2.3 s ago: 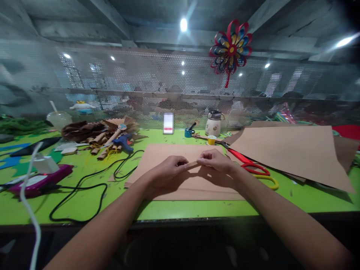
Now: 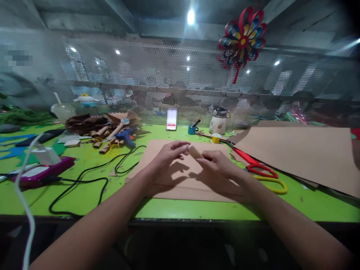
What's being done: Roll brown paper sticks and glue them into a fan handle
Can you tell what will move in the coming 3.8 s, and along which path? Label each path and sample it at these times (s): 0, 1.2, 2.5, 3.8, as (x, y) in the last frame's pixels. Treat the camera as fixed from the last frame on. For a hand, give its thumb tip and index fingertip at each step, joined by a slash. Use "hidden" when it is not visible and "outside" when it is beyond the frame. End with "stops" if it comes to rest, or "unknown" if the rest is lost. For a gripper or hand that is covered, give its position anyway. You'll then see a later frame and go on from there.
pleated brown paper strip: (195, 153) (195, 173) (197, 173) (198, 176)
left hand: (193, 149)/(193, 147) (191, 175)/(194, 176) (195, 175)/(193, 176) (194, 176)/(192, 180)
right hand: (199, 160)/(205, 166) (198, 175)/(200, 178) (203, 175)/(205, 179) (207, 177)/(206, 180)

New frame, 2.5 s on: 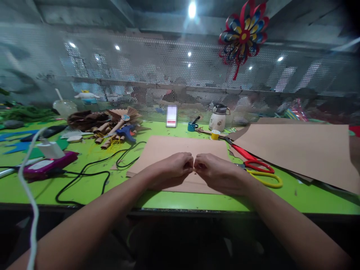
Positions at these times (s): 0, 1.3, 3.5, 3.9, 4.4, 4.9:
right hand: (200, 170)/(202, 173) (204, 172)/(203, 174) (208, 173)/(208, 177) (200, 170)/(204, 173) (204, 172)/(206, 175) (206, 172)/(208, 176)

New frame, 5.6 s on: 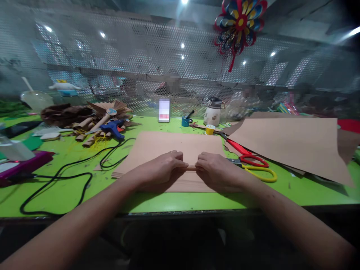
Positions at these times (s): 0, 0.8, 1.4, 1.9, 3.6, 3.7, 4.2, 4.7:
pleated brown paper strip: (191, 168) (191, 168) (191, 171) (190, 175) (188, 150) stops
left hand: (188, 170)/(186, 176) (185, 170)/(189, 175) (181, 172)/(189, 173) (183, 172)/(189, 172) (190, 157)/(189, 161) (191, 155)/(189, 160) (192, 152)/(188, 160) (190, 152)/(186, 160)
right hand: (200, 170)/(202, 174) (201, 172)/(202, 175) (210, 173)/(197, 171) (198, 182)/(190, 171) (186, 153)/(183, 155) (187, 152)/(185, 154) (190, 150)/(192, 155) (190, 157)/(188, 154)

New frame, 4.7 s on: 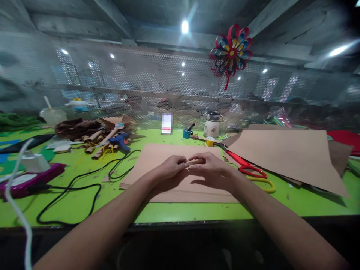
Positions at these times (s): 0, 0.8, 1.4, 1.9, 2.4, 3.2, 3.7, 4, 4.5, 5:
left hand: (192, 164)/(189, 171) (192, 163)/(191, 169) (191, 166)/(189, 171) (192, 167)/(190, 169) (192, 164)/(189, 168) (192, 161)/(189, 168) (192, 163)/(191, 169) (192, 167)/(192, 171) (191, 171)/(190, 177) (189, 172)/(184, 179)
right hand: (193, 169)/(191, 166) (191, 163)/(191, 165) (193, 162)/(195, 165) (191, 161)/(187, 164) (190, 158)/(188, 159) (192, 158)/(193, 158) (194, 157)/(193, 154) (192, 168)/(190, 170) (190, 173)/(191, 174) (192, 170)/(196, 175)

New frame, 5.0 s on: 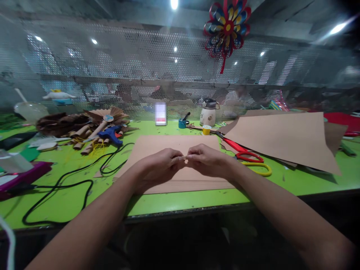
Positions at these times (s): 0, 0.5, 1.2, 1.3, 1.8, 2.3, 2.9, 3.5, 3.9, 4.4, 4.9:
pleated brown paper strip: (186, 158) (186, 155) stops
left hand: (185, 162)/(180, 169) (184, 156)/(182, 164) (183, 152)/(185, 157) (183, 153)/(186, 157) (188, 157)/(182, 164) (187, 155)/(183, 161) (188, 156)/(184, 163) (183, 155)/(182, 161) (186, 159)/(185, 161) (183, 153)/(178, 160) (185, 153)/(182, 160)
right hand: (187, 160)/(191, 165) (190, 154)/(194, 159) (194, 149)/(195, 154) (194, 149)/(195, 154) (189, 154)/(193, 159) (187, 153)/(188, 158) (190, 156)/(193, 160) (190, 155)/(192, 158) (189, 155)/(192, 160) (192, 156)/(195, 160) (194, 154)/(193, 159)

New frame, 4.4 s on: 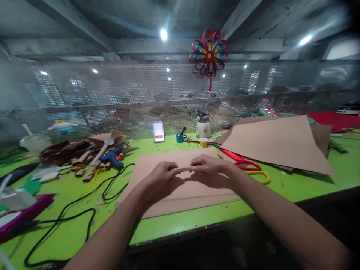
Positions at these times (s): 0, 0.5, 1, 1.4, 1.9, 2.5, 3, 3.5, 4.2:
pleated brown paper strip: (185, 170) (186, 168) (186, 172) (188, 169) (188, 166) (186, 165) (184, 164) (177, 158) (173, 159)
left hand: (183, 170)/(179, 177) (184, 170)/(183, 177) (188, 177)/(189, 180) (185, 174)/(186, 178) (181, 172)/(181, 177) (180, 170)/(177, 177) (178, 164)/(177, 171) (178, 162)/(179, 152) (184, 164)/(183, 166)
right hand: (192, 171)/(195, 175) (194, 170)/(193, 174) (189, 175)/(191, 181) (191, 170)/(196, 174) (196, 167)/(197, 172) (196, 167)/(197, 169) (194, 165)/(194, 170) (187, 167)/(186, 171) (182, 170)/(185, 176)

